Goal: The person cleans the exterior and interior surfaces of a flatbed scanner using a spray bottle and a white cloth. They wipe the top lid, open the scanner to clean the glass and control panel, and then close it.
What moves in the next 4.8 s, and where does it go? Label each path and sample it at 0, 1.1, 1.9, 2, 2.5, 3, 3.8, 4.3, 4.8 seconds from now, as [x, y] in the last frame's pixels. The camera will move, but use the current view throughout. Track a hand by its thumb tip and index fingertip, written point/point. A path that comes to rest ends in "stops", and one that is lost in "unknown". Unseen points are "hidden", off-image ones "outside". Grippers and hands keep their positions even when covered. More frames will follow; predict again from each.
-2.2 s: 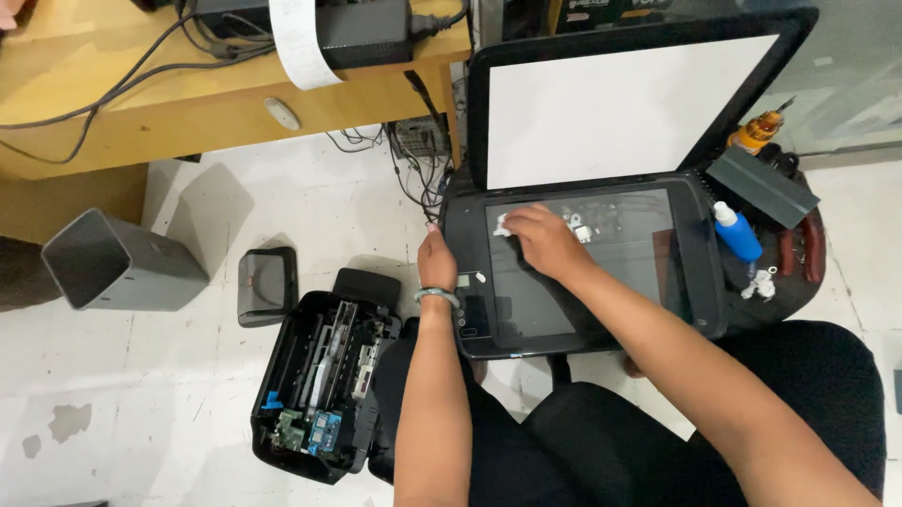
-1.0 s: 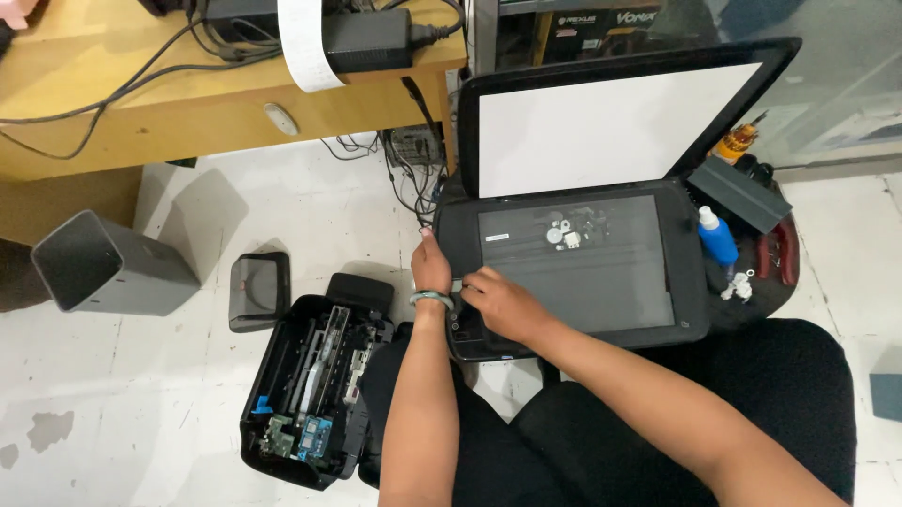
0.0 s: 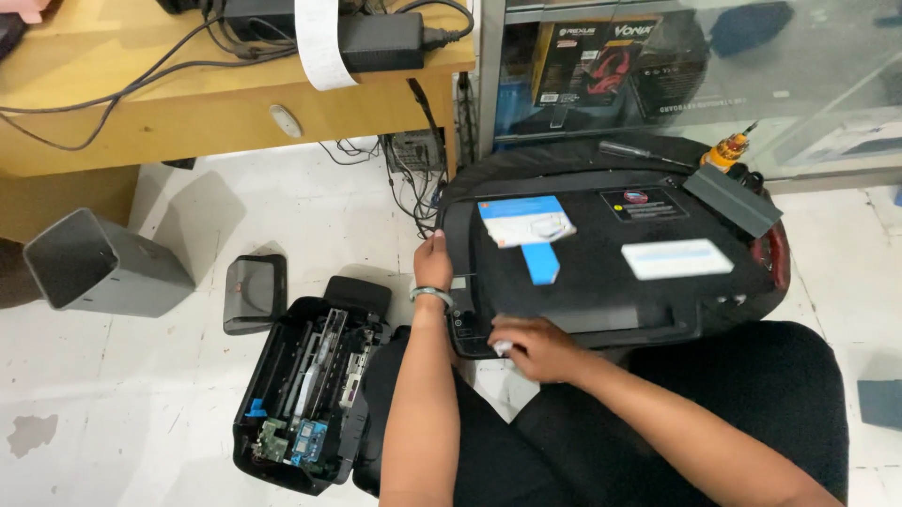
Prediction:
black flatbed scanner with hinged lid: [585, 261] [570, 252] [576, 231] [576, 232] stops
small crumpled white cloth: [502, 346] [509, 196] [484, 222] [481, 225] [473, 236] [470, 231] [466, 221] [459, 219] [465, 292]
left hand: [438, 235]/[443, 236] [460, 225]/[470, 187] [450, 210]/[440, 203] [448, 213]/[440, 209] [445, 215]/[439, 206] [444, 218]/[442, 205] [431, 205]/[436, 208] [434, 205]/[439, 203] [439, 217]/[438, 208]
right hand: [508, 348]/[492, 343] [513, 206]/[504, 189] [491, 235]/[488, 223] [488, 230]/[484, 219] [480, 235]/[470, 227] [505, 339]/[494, 344] [475, 220]/[466, 215] [472, 218]/[462, 210] [472, 293]/[469, 296]

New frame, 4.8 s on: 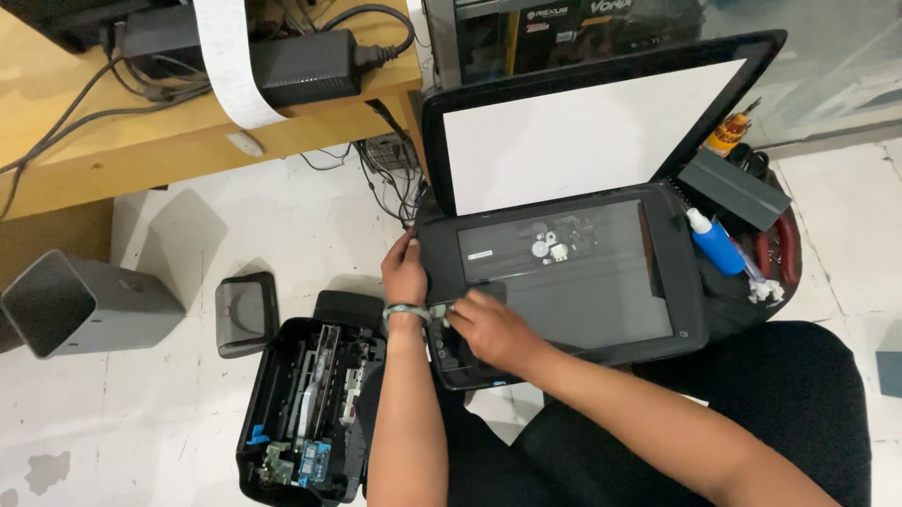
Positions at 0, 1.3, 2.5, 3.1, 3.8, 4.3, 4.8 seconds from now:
small crumpled white cloth: [447, 320] [483, 387] [457, 224] [580, 204] [492, 219] [626, 198] [631, 205]
right hand: [454, 321]/[453, 323] [507, 384]/[494, 389] [462, 226]/[463, 227] [590, 206]/[589, 206] [502, 226]/[501, 228] [638, 207]/[636, 204] [642, 203]/[644, 209]

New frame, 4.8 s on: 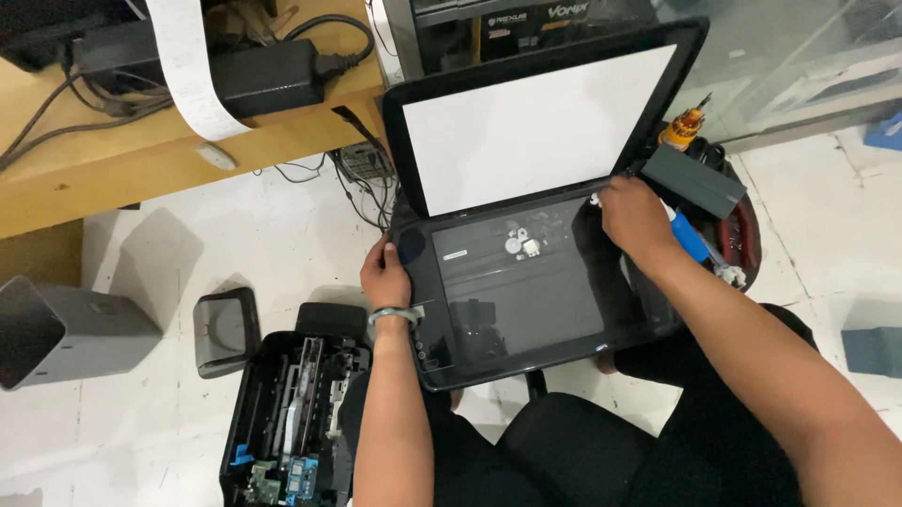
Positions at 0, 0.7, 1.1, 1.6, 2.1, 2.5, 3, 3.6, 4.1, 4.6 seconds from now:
small crumpled white cloth: [595, 200] [639, 325] [618, 200] [640, 259] [664, 286] [609, 193] [612, 202] [626, 198] [632, 240] [622, 214]
right hand: [604, 197]/[607, 203] [648, 326]/[643, 324] [624, 205]/[623, 201] [647, 262]/[650, 269] [671, 292]/[666, 289] [621, 197]/[613, 192] [624, 207]/[619, 201] [632, 209]/[625, 203] [643, 244]/[641, 247] [635, 219]/[627, 214]

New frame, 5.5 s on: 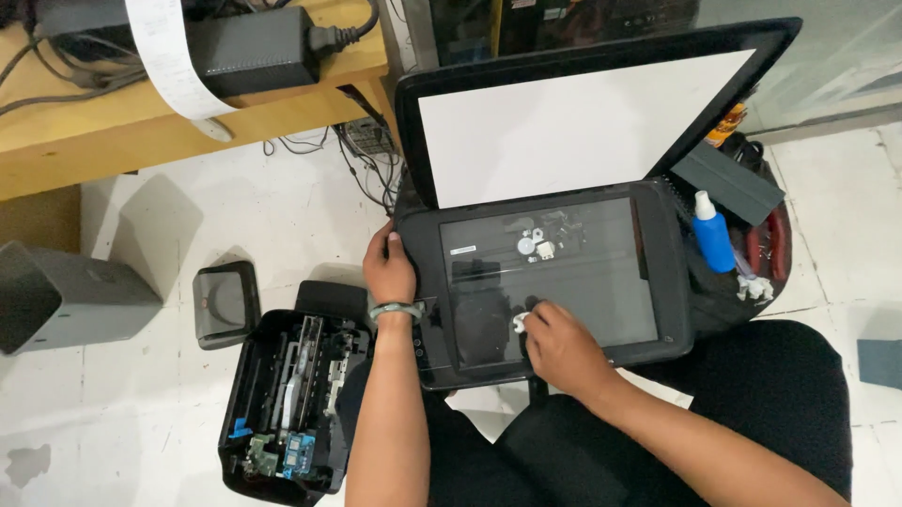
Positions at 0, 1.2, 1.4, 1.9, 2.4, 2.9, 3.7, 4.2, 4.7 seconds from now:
black flatbed scanner with hinged lid: [547, 246] [572, 238] [552, 242] [547, 243] [546, 246] [544, 245] [548, 245] [551, 244] [571, 275]
small crumpled white cloth: [520, 323] [490, 224] [450, 225] [448, 289] [462, 363] [412, 280] [415, 310] [430, 383] [563, 351]
right hand: [532, 330]/[526, 331] [498, 228]/[498, 223] [460, 225]/[456, 225] [457, 287]/[450, 288] [489, 370]/[467, 362] [424, 279]/[421, 280] [423, 327]/[424, 324] [441, 383]/[437, 386] [595, 364]/[587, 361]

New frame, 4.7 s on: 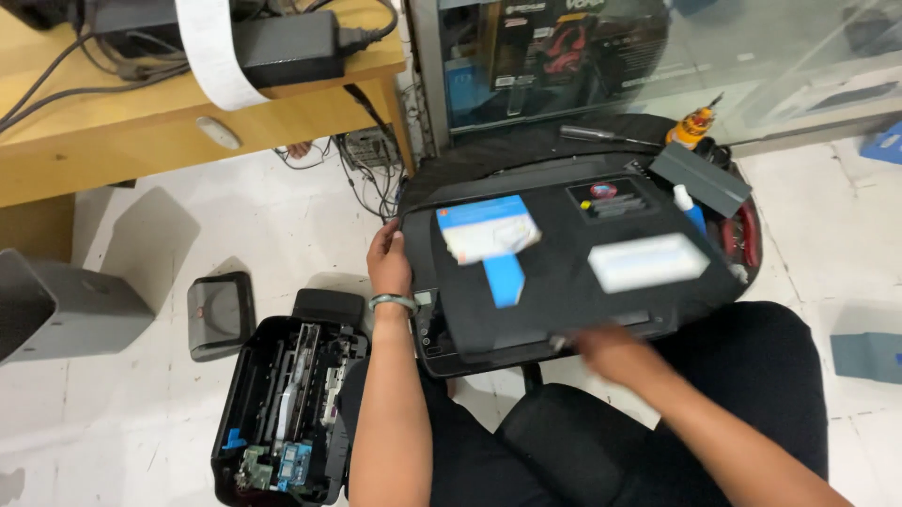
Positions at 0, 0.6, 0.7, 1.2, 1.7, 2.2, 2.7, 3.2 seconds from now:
black flatbed scanner with hinged lid: [564, 268] [558, 252] [554, 260] [536, 232] [545, 229] [555, 223] [532, 227] [536, 226]
small crumpled white cloth: [558, 342] [623, 264] [629, 256] [590, 134] [640, 88] [433, 136] [579, 75] [579, 95]
left hand: [397, 234]/[395, 220] [449, 239]/[456, 219] [454, 199]/[436, 195] [428, 176]/[428, 166] [424, 175]/[433, 169] [422, 176]/[431, 171] [423, 174]/[432, 170] [417, 172]/[424, 169]
right hand: [589, 353]/[582, 351] [633, 267]/[629, 257] [630, 263]/[629, 244] [595, 138]/[598, 131] [655, 92]/[651, 82] [435, 132]/[434, 141] [585, 87]/[577, 91] [590, 101]/[581, 107]

